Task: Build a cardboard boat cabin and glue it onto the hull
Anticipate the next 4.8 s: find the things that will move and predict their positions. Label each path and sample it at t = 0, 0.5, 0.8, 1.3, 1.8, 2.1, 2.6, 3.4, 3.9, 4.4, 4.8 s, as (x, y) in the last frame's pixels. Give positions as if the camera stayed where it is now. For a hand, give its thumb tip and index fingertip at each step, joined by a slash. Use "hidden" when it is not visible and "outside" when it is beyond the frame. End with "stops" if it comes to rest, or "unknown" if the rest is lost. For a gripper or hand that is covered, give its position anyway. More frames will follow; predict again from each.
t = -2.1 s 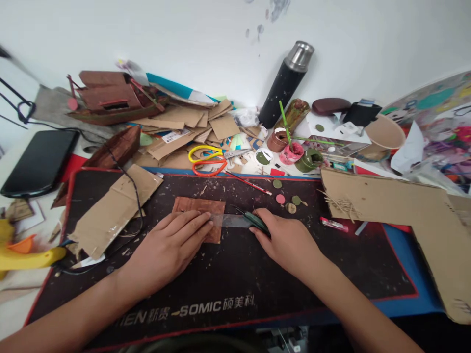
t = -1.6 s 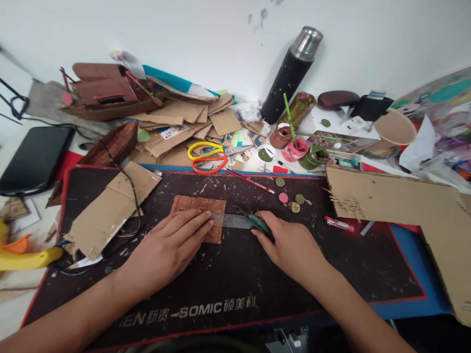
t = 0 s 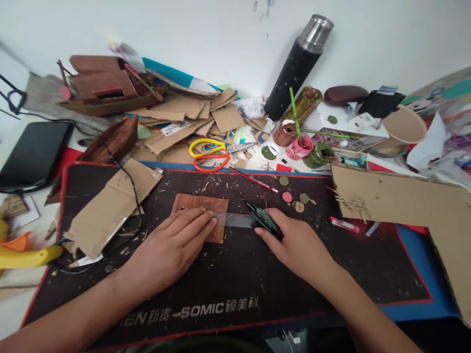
green and black utility knife: (265, 220) (248, 222) (245, 220) (242, 219) (241, 218) stops
right hand: (259, 228)/(260, 222) (246, 232)/(238, 219) (250, 226)/(242, 216) (249, 224)/(245, 217) (254, 223)/(245, 216) (255, 222)/(245, 216) (257, 222)/(247, 216) (255, 221)/(247, 218) (257, 223)/(246, 218) (257, 220)/(247, 218) (256, 218)/(250, 218)

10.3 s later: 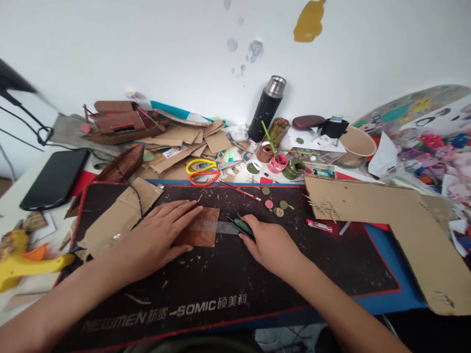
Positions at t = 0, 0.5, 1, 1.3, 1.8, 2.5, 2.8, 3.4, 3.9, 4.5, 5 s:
reddish-brown painted cardboard panel: (197, 226) (199, 222) (199, 237) (199, 237) (199, 236) (199, 237) (199, 236) (202, 237) (203, 234) stops
green and black utility knife: (244, 227) (249, 229) (250, 228) (250, 232) (249, 240) (252, 240) (252, 238) (253, 234) (255, 231) stops
left hand: (193, 240)/(202, 208) (205, 242)/(200, 206) (195, 248)/(210, 235) (196, 248)/(211, 234) (198, 245)/(210, 230) (199, 245)/(211, 230) (204, 262)/(212, 227) (209, 262)/(211, 227) (210, 261)/(213, 224) (205, 247)/(213, 224) (205, 247)/(214, 223)
right hand: (243, 235)/(243, 224) (249, 236)/(249, 228) (249, 235)/(249, 229) (249, 239)/(249, 231) (247, 246)/(246, 236) (247, 245)/(247, 237) (248, 245)/(247, 238) (251, 239)/(250, 232) (251, 236)/(252, 229) stops

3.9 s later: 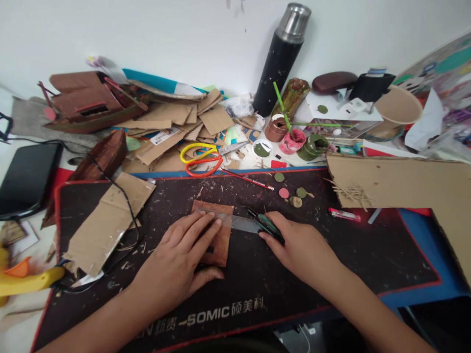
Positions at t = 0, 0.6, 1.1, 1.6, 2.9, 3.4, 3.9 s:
green and black utility knife: (269, 226) (270, 224) (271, 222) (272, 220) (269, 224) (243, 217) (234, 212)
left hand: (220, 263)/(220, 222) (213, 248)/(220, 222) (213, 248)/(221, 220) (212, 248)/(221, 221) (214, 249)/(223, 222) (217, 252)/(224, 226) (219, 252)/(224, 224)
right hand: (265, 232)/(265, 223) (266, 231)/(267, 224) (267, 230)/(267, 224) (267, 228)/(269, 223) (262, 233)/(259, 222) (244, 224)/(235, 214) (241, 218)/(236, 213)

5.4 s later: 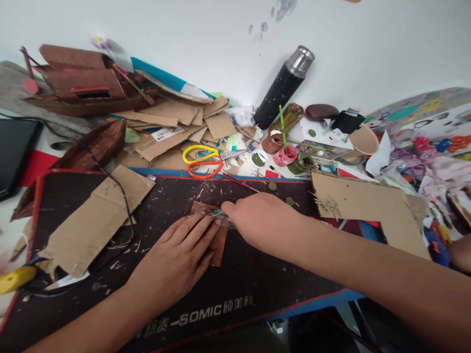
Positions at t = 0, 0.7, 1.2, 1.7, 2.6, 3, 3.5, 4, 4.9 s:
green and black utility knife: (224, 214) (230, 215) (233, 217) (241, 216) (239, 217) (238, 215) stops
right hand: (241, 218)/(233, 216) (246, 221)/(237, 217) (250, 221)/(240, 219) (252, 222)/(248, 220) (250, 222)/(245, 220) (249, 221)/(244, 219) (250, 219)/(242, 218) (249, 220)/(242, 218) (246, 219)/(240, 216)

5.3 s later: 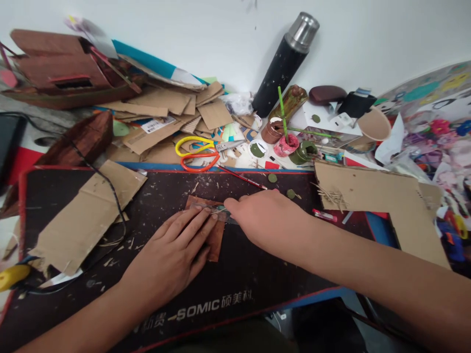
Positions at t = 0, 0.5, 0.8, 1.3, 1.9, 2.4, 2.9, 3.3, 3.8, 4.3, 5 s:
green and black utility knife: (227, 210) (230, 210) (230, 210) (233, 208) (228, 210) (226, 209) (220, 207) (224, 209) (231, 210) (246, 216) (248, 219)
left hand: (208, 246)/(217, 220) (208, 245)/(216, 219) (208, 246)/(216, 218) (209, 246)/(216, 219) (210, 247)/(217, 219) (211, 248)/(218, 219) (208, 246)/(217, 219) (208, 246)/(216, 219) (207, 246)/(216, 218) (208, 246)/(216, 219) (192, 247)/(205, 203)
right hand: (243, 214)/(236, 212) (246, 216)/(239, 213) (250, 215)/(240, 212) (245, 214)/(240, 212) (237, 213)/(234, 211) (237, 212)/(232, 210) (236, 216)/(228, 211) (242, 218)/(233, 212) (248, 217)/(240, 214) (245, 222)/(240, 214) (245, 230)/(247, 219)

